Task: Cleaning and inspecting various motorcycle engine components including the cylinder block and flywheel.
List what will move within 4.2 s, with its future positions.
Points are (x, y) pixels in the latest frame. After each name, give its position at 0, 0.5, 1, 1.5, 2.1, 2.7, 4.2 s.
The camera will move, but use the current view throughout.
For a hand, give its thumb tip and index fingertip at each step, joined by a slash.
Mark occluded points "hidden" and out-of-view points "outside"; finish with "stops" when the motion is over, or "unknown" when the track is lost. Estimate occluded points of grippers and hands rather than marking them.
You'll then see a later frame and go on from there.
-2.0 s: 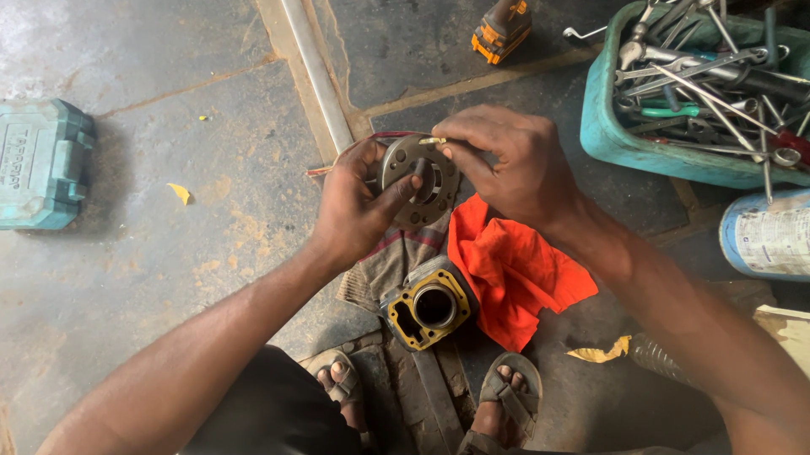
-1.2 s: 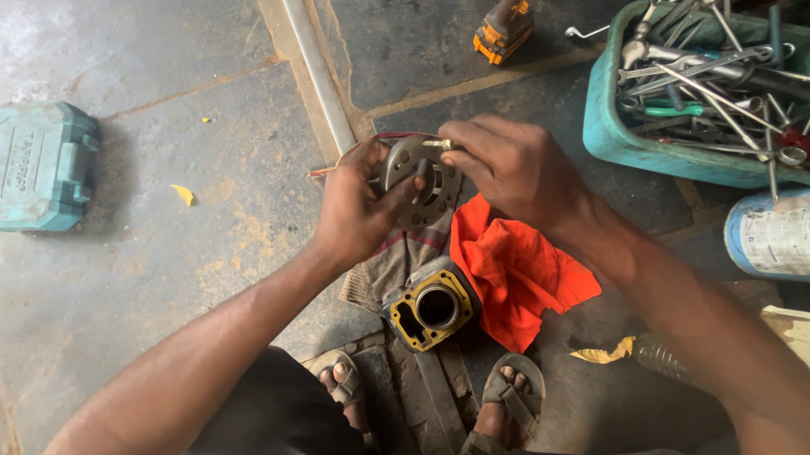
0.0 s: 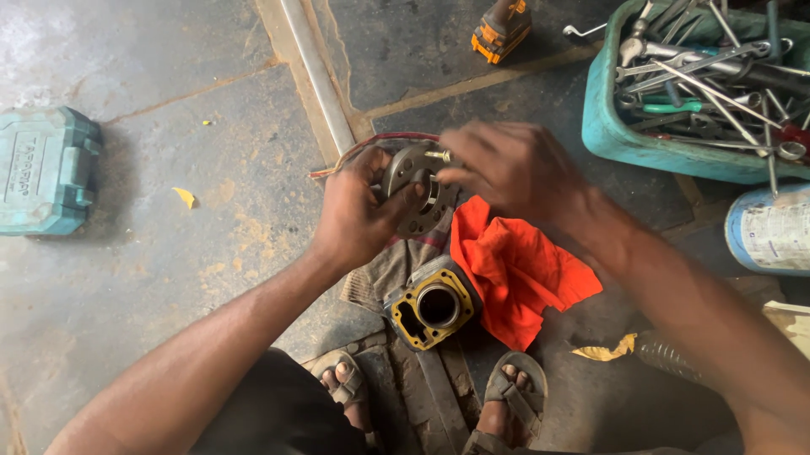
round metal starter clutch ring: (420, 188) (420, 190) (408, 190) (408, 191) (400, 173) (405, 172) (406, 202)
left hand: (423, 190)/(401, 181) (421, 191)/(401, 183) (408, 187)/(391, 180) (407, 186)/(392, 182) (400, 177)/(383, 169) (405, 177)/(385, 168) (400, 195)/(395, 195)
right hand: (439, 179)/(449, 148) (439, 168)/(459, 154) (429, 161)/(451, 167) (427, 167)/(449, 168) (427, 160)/(443, 171) (435, 151)/(438, 166) (446, 226)/(446, 221)

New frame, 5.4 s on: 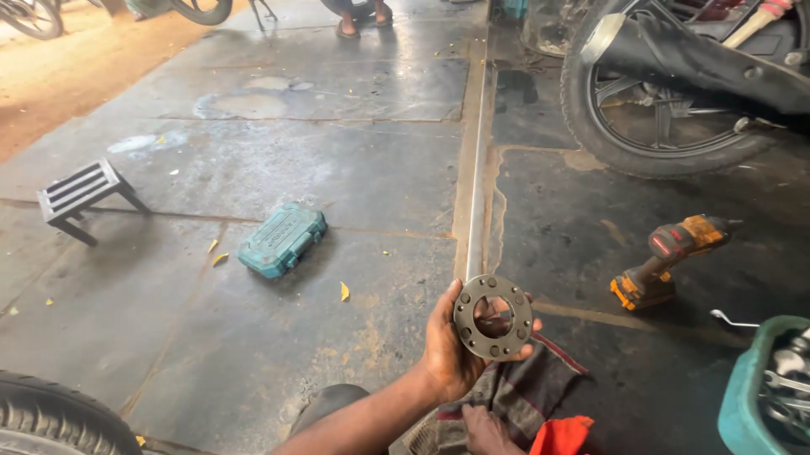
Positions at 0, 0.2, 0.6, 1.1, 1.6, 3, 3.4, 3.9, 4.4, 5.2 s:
small metal bolt: hidden hidden (618, 238) (486, 313) (481, 309) (506, 325) (508, 335) (514, 335) (507, 333) (493, 324)
left hand: (452, 279)/(514, 289) (445, 277)/(508, 299) (456, 276)/(518, 273) (468, 275)/(515, 265) (461, 278)/(500, 268) (478, 293)/(497, 284) (488, 299)/(502, 294) (487, 301)/(498, 289) (486, 299)/(499, 292) (456, 299)/(488, 298)
right hand: (463, 402)/(461, 394) (491, 339)/(492, 330) (640, 244)/(639, 232) (504, 318)/(498, 304) (499, 330)/(485, 308) (503, 328)/(511, 316) (514, 344)/(515, 323) (517, 339)/(524, 332) (508, 341)/(510, 327) (501, 331)/(504, 319)

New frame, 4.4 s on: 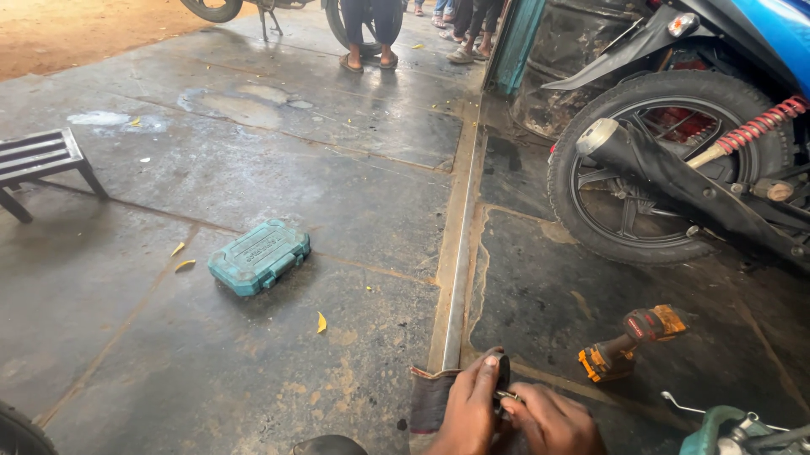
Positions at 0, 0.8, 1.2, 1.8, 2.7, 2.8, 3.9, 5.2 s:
round metal starter clutch ring: (500, 383) (484, 377) (485, 387) (478, 376) (500, 425) (502, 424) (500, 393) (525, 393)
small metal bolt: (509, 396) (495, 385) (491, 392) (489, 380) hidden hidden (513, 413) (526, 442)
left hand: (489, 358)/(498, 353) (457, 354)/(486, 357) (462, 368)/(498, 377) (455, 355)/(481, 360) (486, 396)/(508, 425) (485, 394)/(503, 421) (495, 408)/(497, 371) (503, 387)/(527, 358)
right hand: (509, 404)/(511, 389) (503, 393)/(505, 380) (502, 408)/(500, 379) (499, 383)/(503, 383) (507, 440)/(528, 430) (505, 436)/(526, 433) (515, 433)/(529, 408) (515, 454)/(539, 445)

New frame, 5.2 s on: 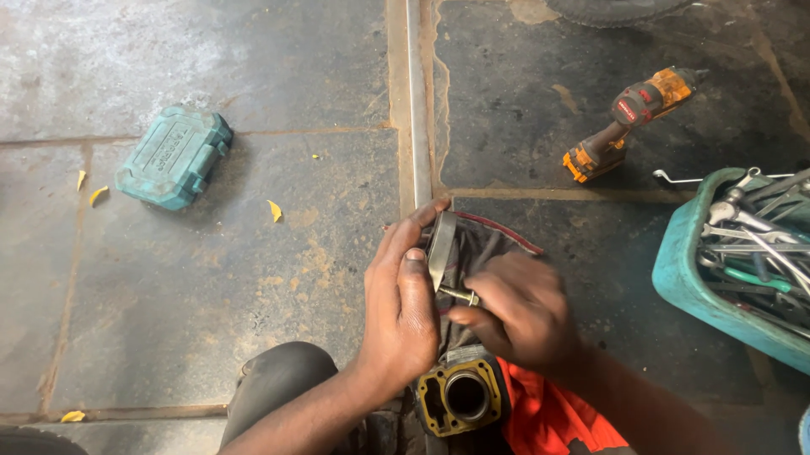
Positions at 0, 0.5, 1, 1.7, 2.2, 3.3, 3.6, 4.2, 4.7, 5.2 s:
small metal bolt: (459, 294) (459, 301) (466, 301) (460, 292) (444, 292) (453, 294) (462, 294) (457, 299) (449, 300) (439, 291)
left hand: (412, 253)/(441, 209) (417, 257)/(444, 209) (418, 253)/(447, 213) (421, 249)/(444, 211) (412, 246)/(445, 214) (416, 249)/(450, 219) (416, 250)/(445, 216) (414, 251)/(446, 219) (410, 257)/(449, 224) (395, 248)/(438, 225)
right hand: (449, 310)/(475, 293) (452, 319)/(472, 288) (456, 308)/(475, 278) (455, 312)/(474, 297) (448, 308)/(463, 277) (452, 309)/(470, 287) (464, 305)/(474, 291) (458, 309)/(470, 280) (448, 308)/(461, 285) (435, 299)/(449, 282)

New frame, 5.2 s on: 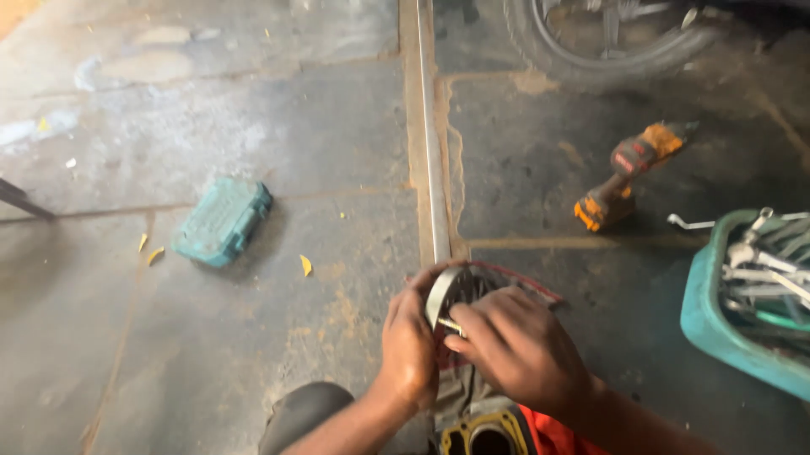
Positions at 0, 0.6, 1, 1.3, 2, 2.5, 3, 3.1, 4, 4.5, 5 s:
round metal starter clutch ring: (445, 297) (445, 298) (444, 296) (469, 324) (456, 305) (479, 324) (458, 298) (464, 315) (478, 318) (463, 304) (469, 302)
left hand: (413, 290)/(452, 267) (422, 290)/(453, 271) (418, 285)/(454, 272) (452, 309)/(486, 304) (431, 293)/(463, 279) (462, 322)/(482, 305) (427, 290)/(455, 275) (448, 303)/(479, 318) (447, 303)/(474, 313) (448, 271)/(465, 266) (478, 298)/(464, 258)
right hand: (447, 332)/(459, 317) (446, 331)/(453, 306) (449, 326)/(457, 305) (470, 350)/(473, 326) (463, 327)/(470, 322) (468, 338)/(501, 339) (457, 309)/(471, 323) (462, 319)/(489, 315) (461, 327)/(497, 321) (483, 262)/(475, 288) (512, 274)/(496, 279)

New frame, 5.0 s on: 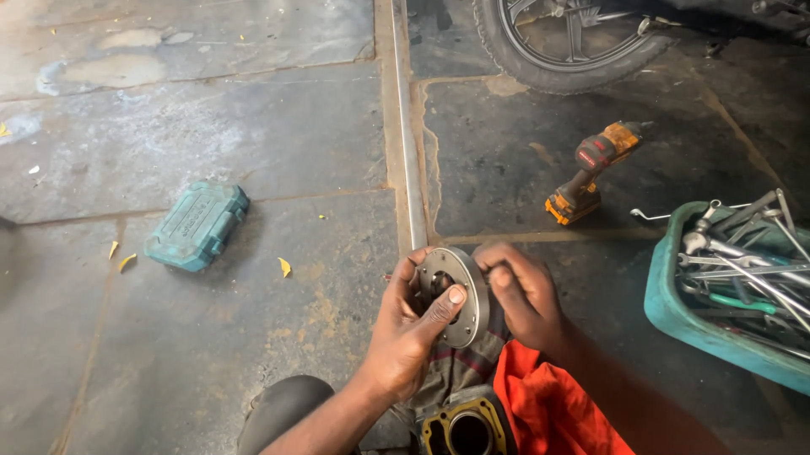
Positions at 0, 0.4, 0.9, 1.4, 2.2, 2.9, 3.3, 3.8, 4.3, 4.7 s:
round metal starter clutch ring: (452, 297) (457, 301) (468, 330) (444, 317) (448, 288) (440, 296) (459, 333) (446, 323) (435, 283) (440, 310)
small metal bolt: hidden hidden (500, 325) (464, 318) hidden hidden hidden (456, 296) stops
left hand: (460, 291)/(446, 255) (468, 298)/(448, 258) (457, 313)/(472, 290) (437, 294)/(436, 267) (470, 301)/(445, 259) (470, 323)/(431, 248) (443, 284)/(482, 319) (431, 277)/(470, 305) (442, 274)/(424, 239) (436, 271)/(461, 269)
right hand: (492, 266)/(477, 273) (497, 286)/(489, 287) (494, 317)/(500, 314) (476, 307)/(474, 341) (478, 307)/(476, 315) (464, 306)/(465, 288) (461, 300)/(476, 302) (459, 300)/(456, 294) (466, 288)/(471, 320) (468, 296)/(463, 305)

